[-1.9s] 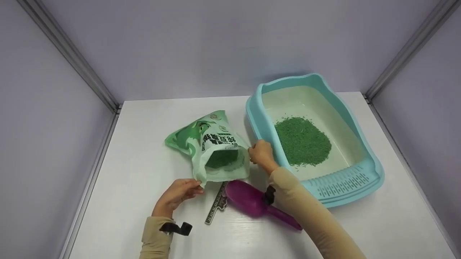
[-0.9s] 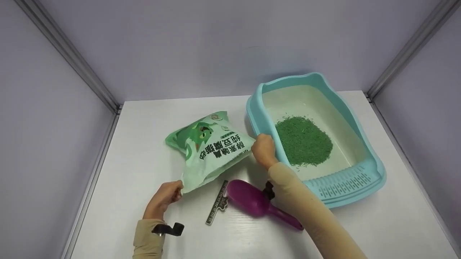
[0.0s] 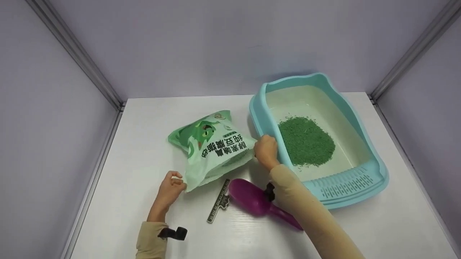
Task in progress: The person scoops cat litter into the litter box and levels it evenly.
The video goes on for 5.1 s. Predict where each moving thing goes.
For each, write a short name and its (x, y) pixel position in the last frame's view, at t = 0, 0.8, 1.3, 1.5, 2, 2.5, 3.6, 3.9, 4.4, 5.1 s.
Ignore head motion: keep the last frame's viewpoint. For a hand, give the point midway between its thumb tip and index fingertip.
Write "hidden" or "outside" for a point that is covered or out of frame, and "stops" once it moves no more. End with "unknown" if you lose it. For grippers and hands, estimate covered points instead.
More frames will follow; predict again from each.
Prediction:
left hand: (186, 181) (200, 184) (197, 184) (196, 183) (187, 177) stops
right hand: (262, 142) (261, 140) (261, 140) (260, 139) (254, 148) (253, 145) (254, 144) (252, 146) (253, 147) (243, 160)

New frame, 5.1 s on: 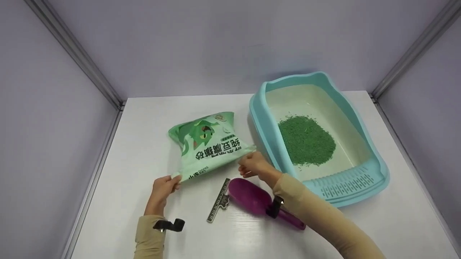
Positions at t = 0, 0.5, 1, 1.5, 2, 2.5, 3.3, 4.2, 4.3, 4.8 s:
long bag sealing clip: (220, 200) (220, 200) (220, 200) (218, 200) (211, 200) (211, 200) (212, 200) (206, 188) (206, 189) (218, 178)
right hand: (239, 163) (222, 181) (218, 200) (220, 204) (214, 205) (215, 204) (214, 197) (211, 188) (211, 187) (221, 178)

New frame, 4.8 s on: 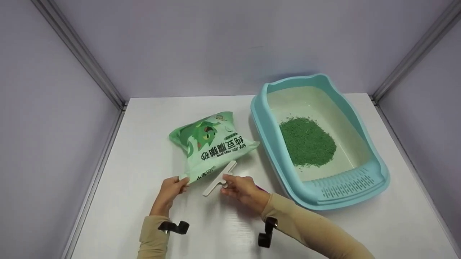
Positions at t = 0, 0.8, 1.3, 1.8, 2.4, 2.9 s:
long bag sealing clip: (220, 178) (225, 169) (224, 168) (223, 166) stops
right hand: (223, 178) (227, 172) (226, 167) (225, 164) (228, 164) (235, 167)

